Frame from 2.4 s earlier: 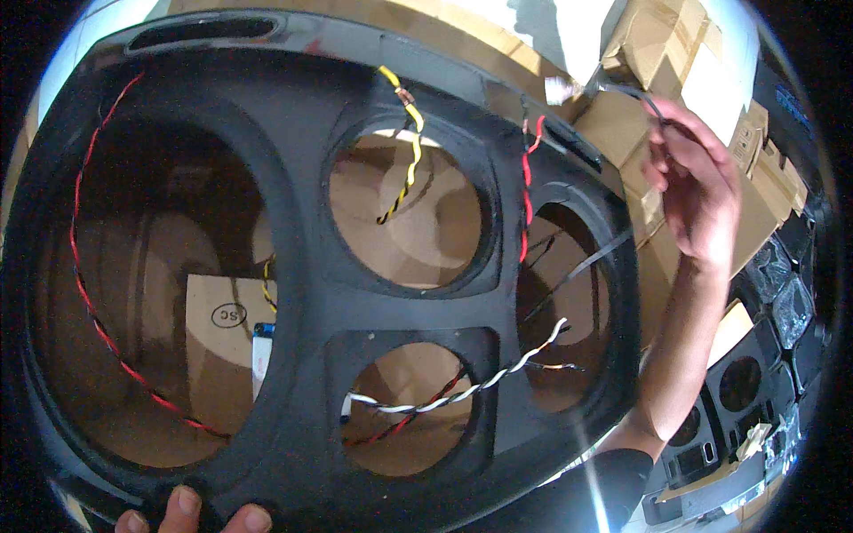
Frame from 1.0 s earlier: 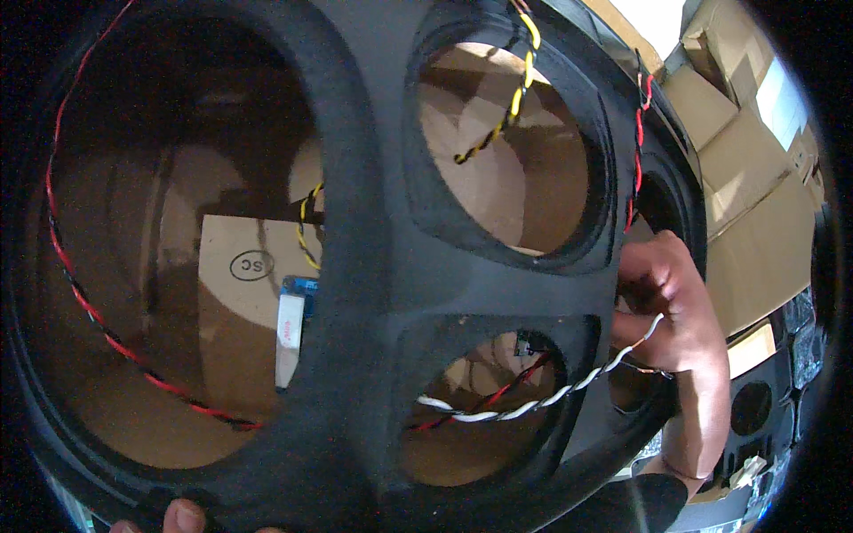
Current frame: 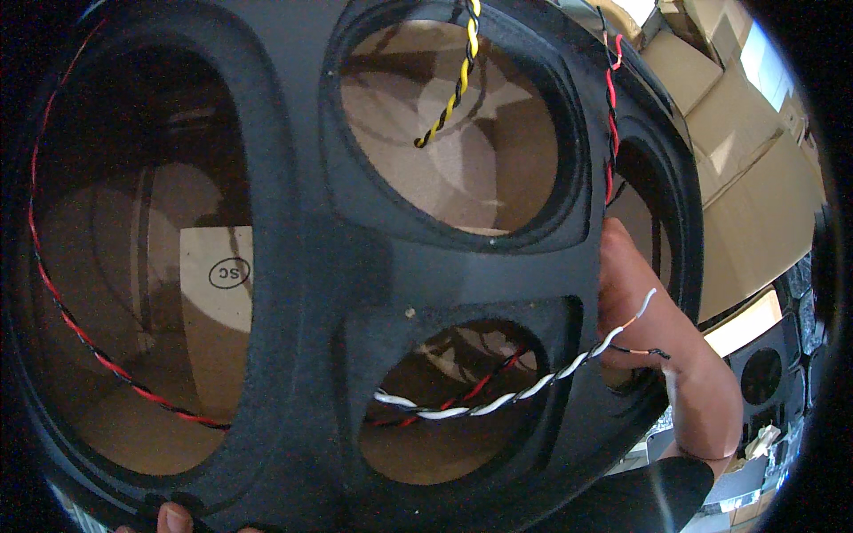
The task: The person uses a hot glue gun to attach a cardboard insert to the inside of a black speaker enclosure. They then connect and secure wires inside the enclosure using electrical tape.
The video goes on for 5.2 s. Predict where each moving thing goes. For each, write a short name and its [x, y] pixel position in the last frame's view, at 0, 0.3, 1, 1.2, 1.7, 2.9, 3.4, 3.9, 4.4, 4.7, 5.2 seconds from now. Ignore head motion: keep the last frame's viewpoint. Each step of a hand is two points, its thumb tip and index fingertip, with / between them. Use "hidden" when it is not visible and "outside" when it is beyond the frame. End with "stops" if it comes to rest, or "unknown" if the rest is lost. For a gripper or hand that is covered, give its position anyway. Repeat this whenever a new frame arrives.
black speaker enclosure: [346, 266] [346, 266] outside [420, 308] outside outside stops
red and black wire bundle with white connectors: hidden hidden hidden [348, 428] [336, 215] [387, 80] [266, 200] [165, 173] [166, 285] [199, 309] [168, 299]
left hand: outside outside [329, 529]/[178, 531] unknown
right hand: [527, 321]/[509, 289] [554, 312]/[527, 275] [752, 261]/[758, 204] [740, 412]/[773, 362] [363, 184]/[411, 140] [316, 299]/[335, 283] [305, 295]/[321, 275] [305, 290]/[319, 266] [305, 288]/[314, 264] [311, 289]/[316, 257] [333, 270]/[328, 243]

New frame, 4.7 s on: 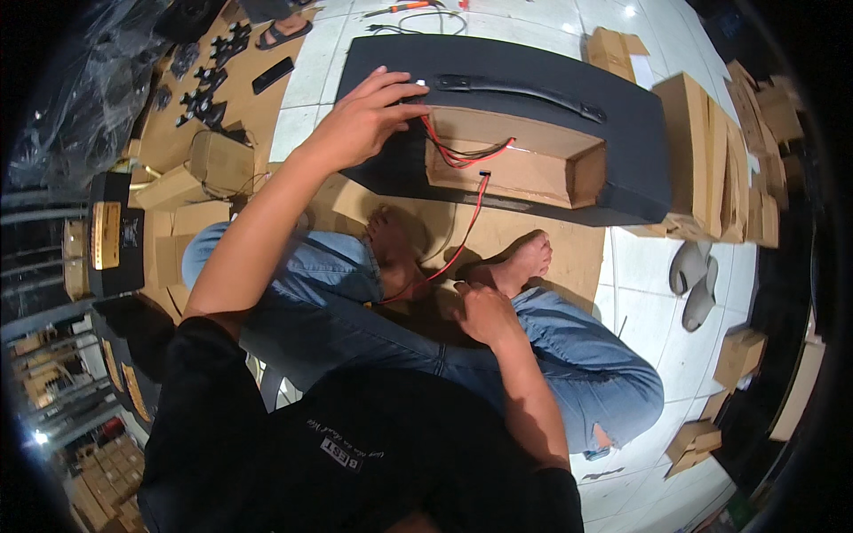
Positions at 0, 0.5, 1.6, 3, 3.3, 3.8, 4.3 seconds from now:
thin twisted red and black wire: [460, 249] [460, 249] [460, 249] [460, 249] [460, 249] [487, 178] [468, 165]
small white wad: hidden hidden hidden [451, 262] [487, 238] [531, 231] [516, 233]
left hand: [402, 122]/[426, 108] [272, 134]/[261, 85] [293, 252]/[292, 253] [445, 274]/[445, 251] [469, 236]/[461, 226] [501, 174]/[487, 173] [451, 147]/[439, 150]
right hand: [454, 310]/[461, 289] [470, 310]/[468, 288] [434, 319]/[435, 300] [451, 282]/[456, 252] [491, 248]/[486, 230] [538, 238]/[534, 226] [518, 240]/[517, 228]

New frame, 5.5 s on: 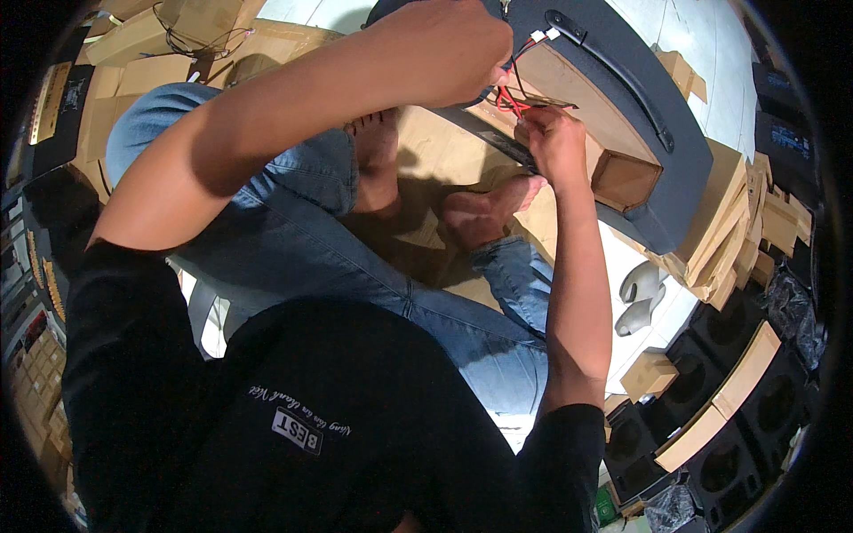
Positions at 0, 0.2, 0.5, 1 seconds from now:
thin twisted red and black wire: [504, 99] [503, 100] [461, 134] [491, 120]
left hand: [478, 85]/[461, 69] [488, 67]/[480, 55] [476, 73]/[496, 54] [468, 149]/[455, 134]

